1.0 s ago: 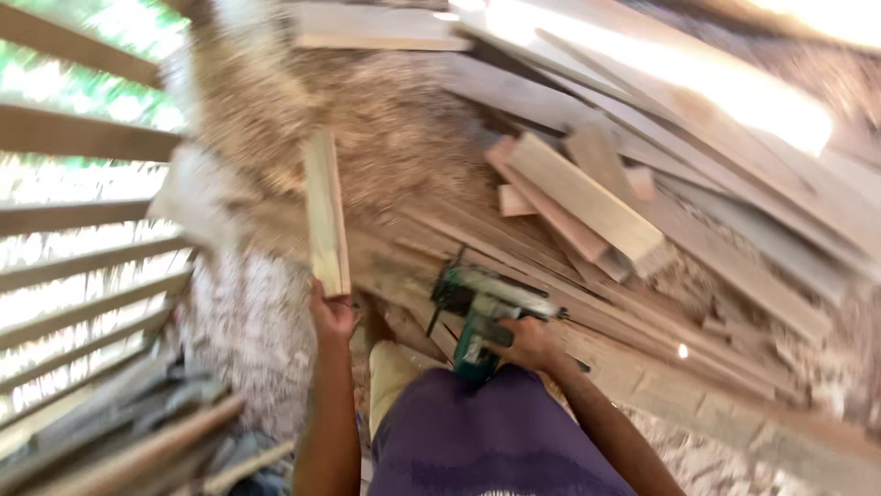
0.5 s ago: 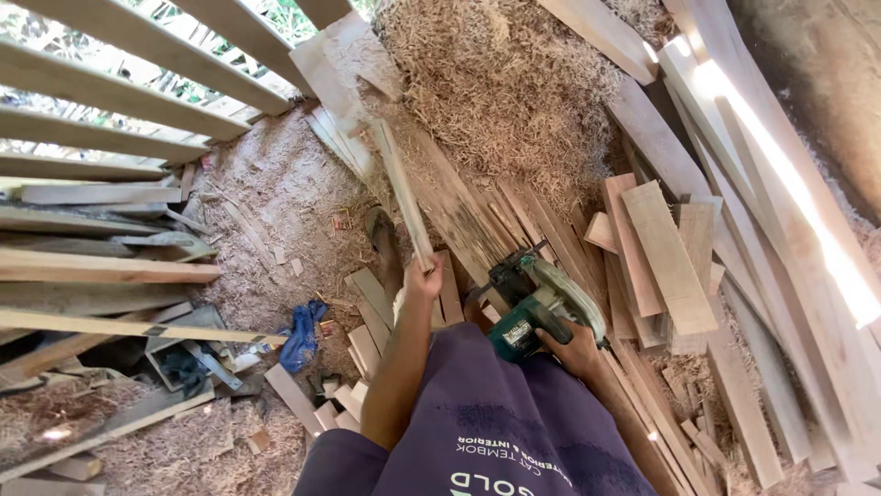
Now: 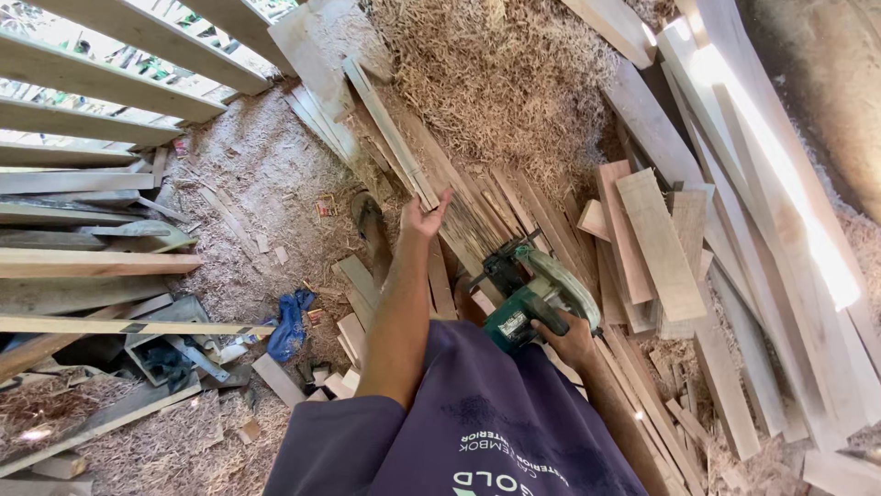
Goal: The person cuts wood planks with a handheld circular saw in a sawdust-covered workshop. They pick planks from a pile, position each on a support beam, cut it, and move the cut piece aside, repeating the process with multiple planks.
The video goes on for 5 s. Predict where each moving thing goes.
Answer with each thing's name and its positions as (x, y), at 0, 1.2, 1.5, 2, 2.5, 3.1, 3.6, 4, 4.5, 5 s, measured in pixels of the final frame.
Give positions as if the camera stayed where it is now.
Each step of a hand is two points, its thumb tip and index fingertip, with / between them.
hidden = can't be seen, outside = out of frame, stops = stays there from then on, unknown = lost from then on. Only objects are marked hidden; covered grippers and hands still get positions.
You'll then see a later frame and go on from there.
green handheld circular saw: (537, 295) (463, 265) (468, 260) (472, 254) (461, 228) (446, 204) (440, 194) (449, 208) (520, 307) (543, 306)
narrow pale wood plank: (390, 132) (381, 114) (385, 124) (389, 129) (373, 109) (373, 109) (373, 109) (373, 109) (374, 108) (394, 129)
left hand: (418, 191)/(434, 186) (433, 171)/(412, 168) (444, 226)/(420, 179) (446, 219)/(431, 166) (433, 194)/(432, 163) (420, 174)/(425, 149) (418, 163)/(419, 140) (425, 179)/(420, 151) (407, 125)/(380, 112) (405, 160)/(423, 152)
right hand: (535, 324)/(543, 323) (450, 292)/(468, 298) (446, 288)/(466, 293) (456, 279)/(471, 276) (446, 254)/(458, 265) (428, 228)/(444, 238) (418, 218)/(436, 230) (429, 232)/(446, 241) (509, 342)/(522, 344) (536, 329)/(547, 330)

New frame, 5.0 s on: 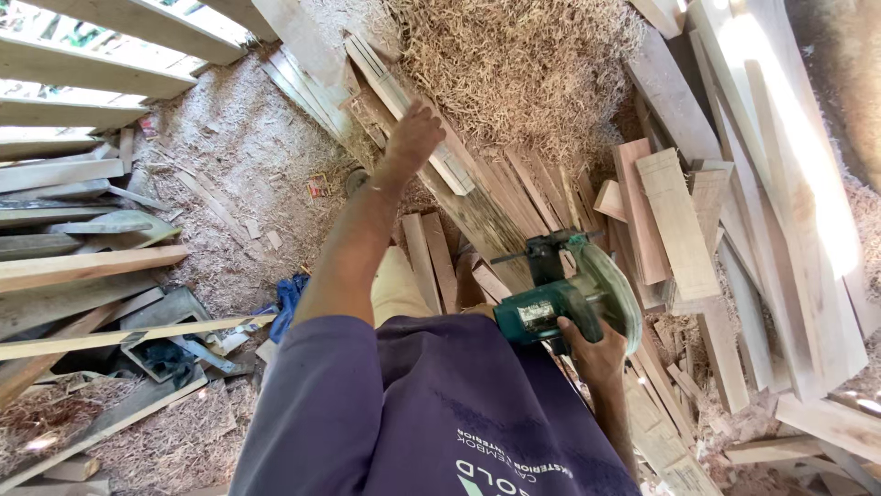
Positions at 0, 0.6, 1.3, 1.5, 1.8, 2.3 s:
green handheld circular saw: (567, 295) (504, 250) (490, 220) (484, 210) (472, 196) (465, 183)
narrow pale wood plank: (407, 113) (400, 112) (378, 99) stops
left hand: (414, 142)/(433, 133) (459, 213)/(423, 161) (455, 184)/(447, 146) (446, 177)/(446, 148) (441, 162)/(441, 132) (433, 149)/(436, 119)
right hand: (563, 320)/(571, 318) (492, 282)/(507, 284) (481, 255)/(497, 265) (475, 244)/(491, 255) (464, 231)/(478, 239) (448, 215)/(465, 225)

